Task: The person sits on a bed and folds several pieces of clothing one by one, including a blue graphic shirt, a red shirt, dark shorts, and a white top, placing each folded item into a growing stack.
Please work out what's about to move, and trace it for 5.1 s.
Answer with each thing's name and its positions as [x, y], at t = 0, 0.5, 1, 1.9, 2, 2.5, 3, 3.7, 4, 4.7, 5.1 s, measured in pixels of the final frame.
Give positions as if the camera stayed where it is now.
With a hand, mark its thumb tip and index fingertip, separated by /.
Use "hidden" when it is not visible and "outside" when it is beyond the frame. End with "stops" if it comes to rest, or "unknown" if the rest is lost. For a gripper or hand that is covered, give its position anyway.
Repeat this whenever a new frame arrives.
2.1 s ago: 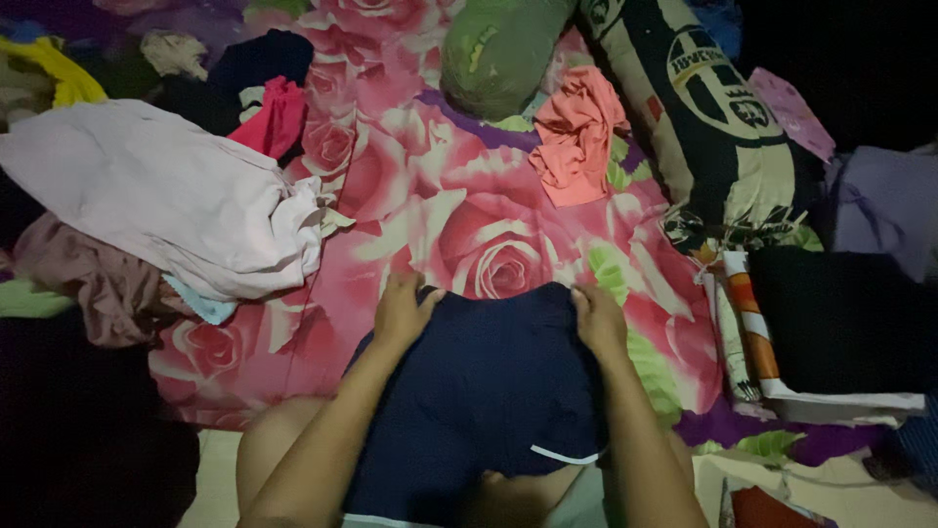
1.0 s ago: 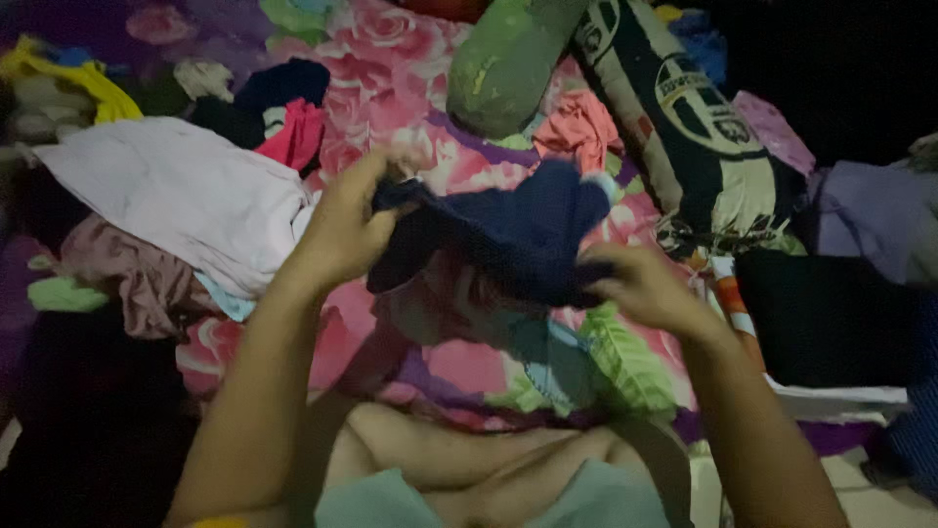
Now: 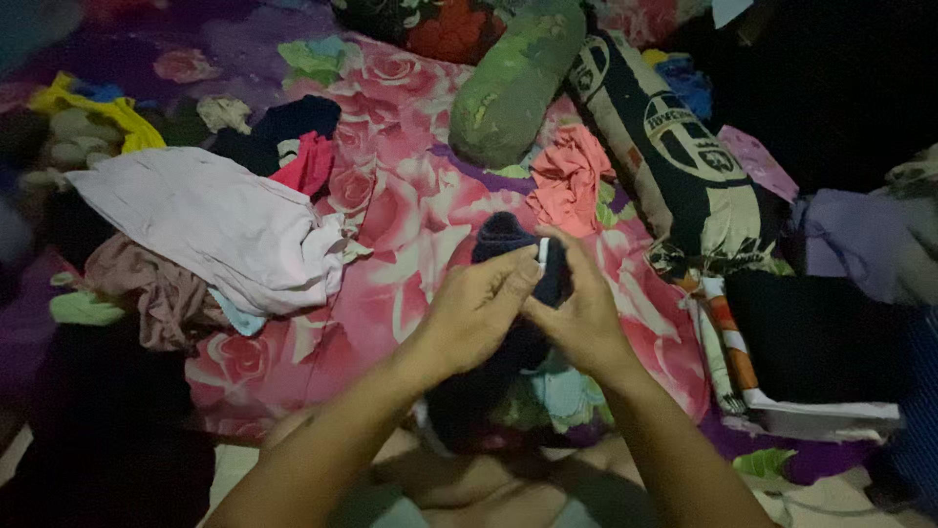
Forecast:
navy shorts with white trim: [498, 359] [493, 355] [421, 327] [418, 345] [412, 343] [452, 307] [509, 272] [484, 337] [476, 307] stops
left hand: [529, 276]/[538, 259] [507, 256]/[493, 245] [446, 240]/[434, 183] [434, 282]/[440, 232] [429, 279]/[429, 229] [353, 251]/[334, 222] [380, 285]/[384, 258] [380, 333]/[377, 325] [395, 282]/[374, 275] [445, 348]/[440, 298] [399, 332]/[400, 302]
right hand: [528, 297]/[547, 234] [533, 338]/[541, 297] [510, 430]/[483, 413] [447, 399]/[452, 369] [457, 405]/[443, 374] [585, 353]/[588, 319] [650, 294]/[640, 281] [597, 316]/[596, 311] [556, 268]/[572, 255] [524, 317]/[534, 277] [581, 319]/[578, 306]

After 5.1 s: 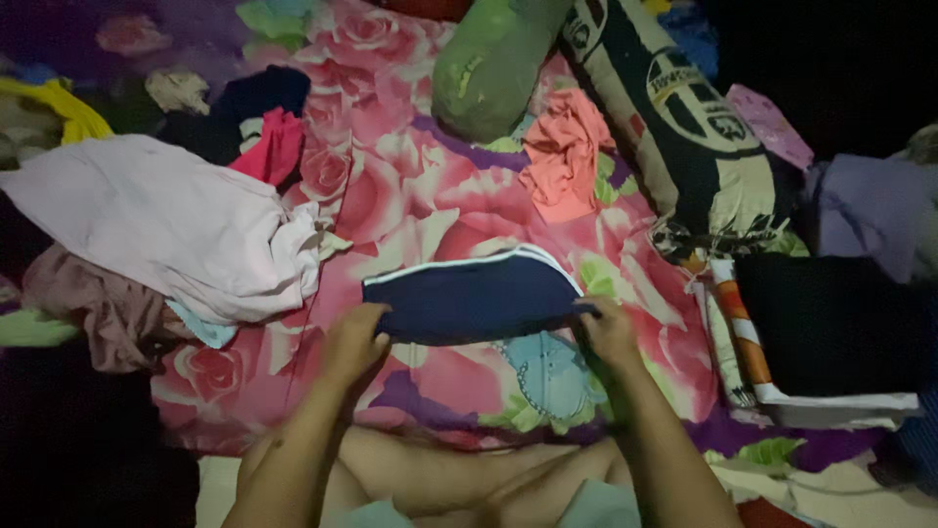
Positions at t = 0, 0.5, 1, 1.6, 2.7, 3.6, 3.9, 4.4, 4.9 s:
navy shorts with white trim: [473, 299] [488, 363] [479, 365] [534, 359] [682, 415] outside outside outside hidden
left hand: [386, 336]/[385, 304] [386, 326]/[391, 330] [394, 349]/[375, 344] [540, 349]/[536, 318] [610, 402]/[584, 351] outside outside outside [324, 281]/[309, 264]
right hand: [582, 311]/[579, 298] [580, 300]/[588, 293] [456, 363]/[472, 321] [598, 314]/[547, 317] [695, 417]/[716, 384] outside outside [853, 524]/[867, 517] [483, 361]/[480, 343]

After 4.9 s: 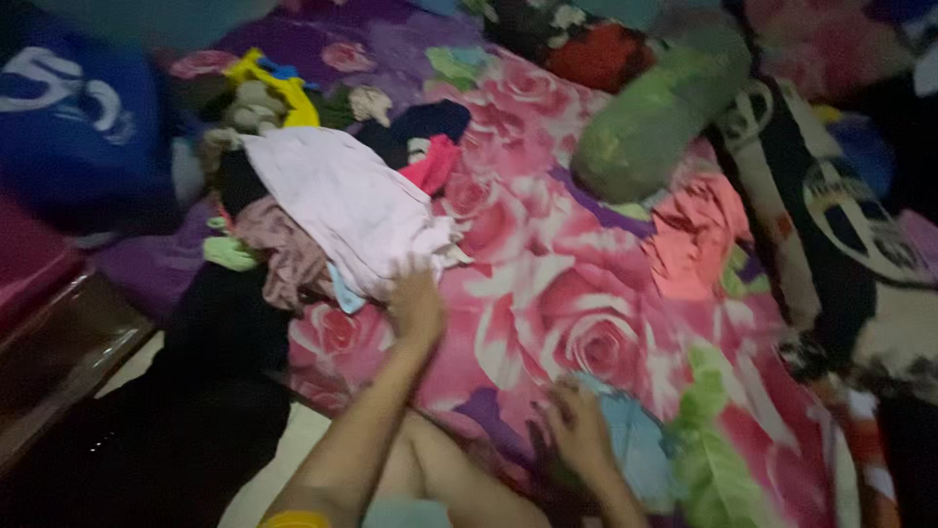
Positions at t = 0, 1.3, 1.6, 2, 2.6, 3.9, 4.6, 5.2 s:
pale pink graphic shirt: [352, 205] [670, 434] [538, 345] [563, 346] [562, 363] [584, 401] [582, 413] [591, 444]
left hand: [435, 283]/[427, 265] [456, 349]/[461, 338] [510, 329]/[502, 311] [555, 403]/[550, 365] [600, 433]/[595, 425] [541, 409]/[550, 402] [508, 425]/[524, 394] [519, 404]/[524, 392]
right hand: [550, 407]/[552, 389] [880, 420]/[913, 408] [608, 363]/[638, 335] [570, 415]/[585, 395] [630, 420]/[626, 401] [660, 490]/[644, 457] [646, 457]/[631, 444] [692, 459]/[663, 438]

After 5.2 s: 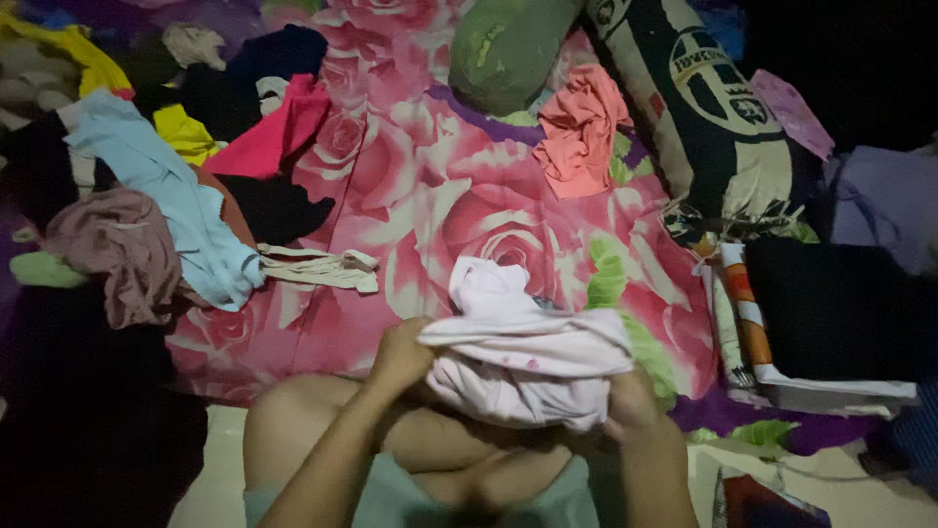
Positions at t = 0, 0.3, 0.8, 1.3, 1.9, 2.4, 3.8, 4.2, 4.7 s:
pale pink graphic shirt: [520, 352] [492, 358] [495, 379] [472, 399] [454, 336] [479, 383] [514, 362] [491, 376] [483, 347]
left hand: [439, 337]/[443, 324] [414, 303]/[444, 309] [438, 334]/[462, 333] [388, 286]/[418, 279] [362, 344]/[406, 295] [412, 336]/[427, 326] [415, 351]/[425, 343] [373, 314]/[415, 311] [373, 403]/[369, 380]
right hand: [601, 344]/[574, 332] [578, 358]/[575, 348] [564, 341]/[543, 336] [556, 428]/[527, 430] [571, 365]/[567, 338] [594, 449]/[552, 440] [626, 338]/[597, 325] [586, 404]/[556, 397] [591, 365]/[588, 351]

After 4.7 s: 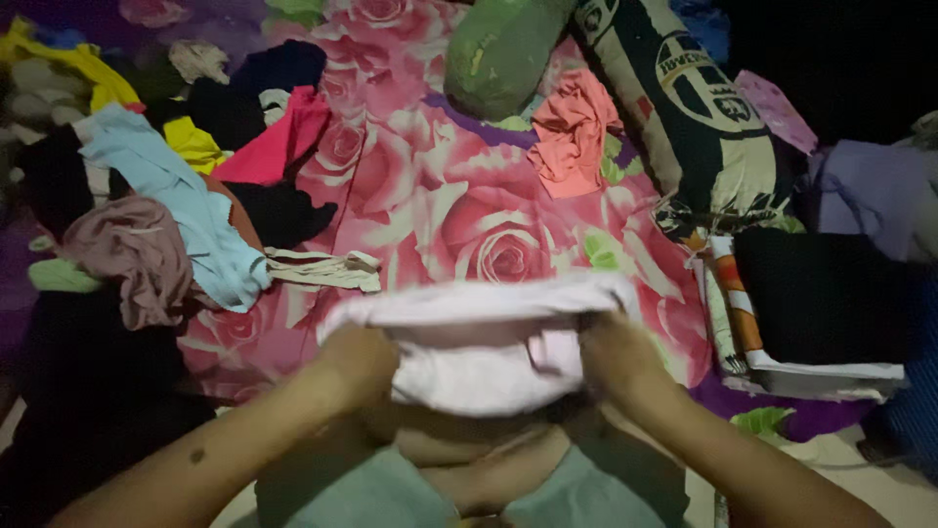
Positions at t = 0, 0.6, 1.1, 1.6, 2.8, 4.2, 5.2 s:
pale pink graphic shirt: [481, 340] [505, 289] [507, 328] [468, 280] [482, 289] [475, 297] [468, 289]
left hand: [376, 396]/[371, 375] [353, 298]/[367, 271] [286, 256]/[301, 228] [423, 282]/[420, 254] [407, 251]/[389, 238] [481, 279]/[470, 272] [494, 300]/[506, 272]
right hand: [586, 353]/[582, 340] [641, 313]/[640, 291] [771, 236]/[737, 236] [536, 297]/[536, 262] [588, 245]/[590, 235] [575, 290]/[568, 299] [561, 286]/[561, 285]

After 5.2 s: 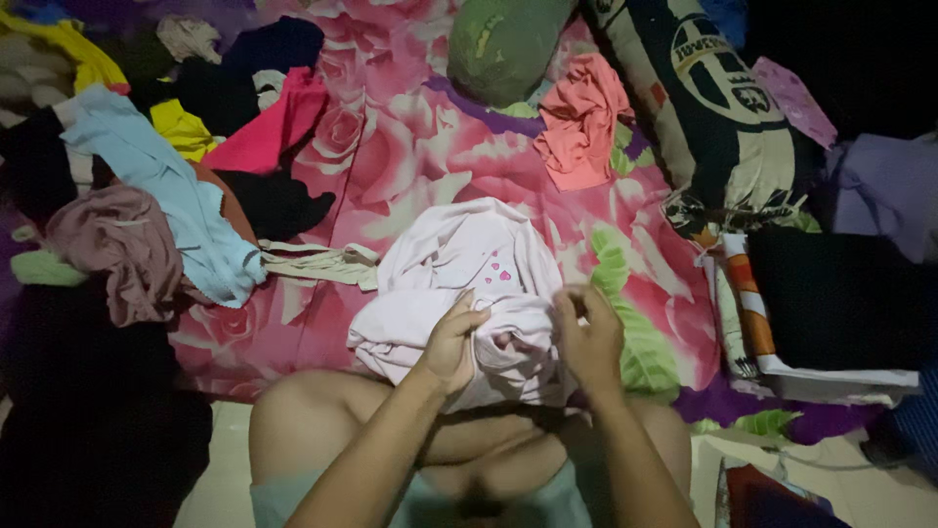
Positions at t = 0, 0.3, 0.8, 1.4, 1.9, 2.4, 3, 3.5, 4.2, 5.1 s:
pale pink graphic shirt: [462, 301] [462, 301] [475, 302] [469, 300] [446, 293] [473, 287] [457, 297] [467, 244] [431, 265] [451, 303]
left hand: [490, 314]/[504, 282] [512, 327]/[509, 318] [410, 331]/[387, 327] [342, 238]/[332, 242] [246, 175]/[188, 156] [308, 248]/[293, 214] [373, 260]/[372, 266] [255, 171]/[269, 175] [251, 222]/[248, 228] [310, 270]/[315, 268]
right hand: [563, 297]/[563, 295] [539, 335]/[533, 319] [592, 309]/[576, 317] [582, 279]/[581, 278] [630, 252]/[625, 242] [650, 254]/[638, 245] [495, 360]/[513, 331] [691, 183]/[689, 174] [617, 270]/[599, 282] [565, 254]/[587, 251]

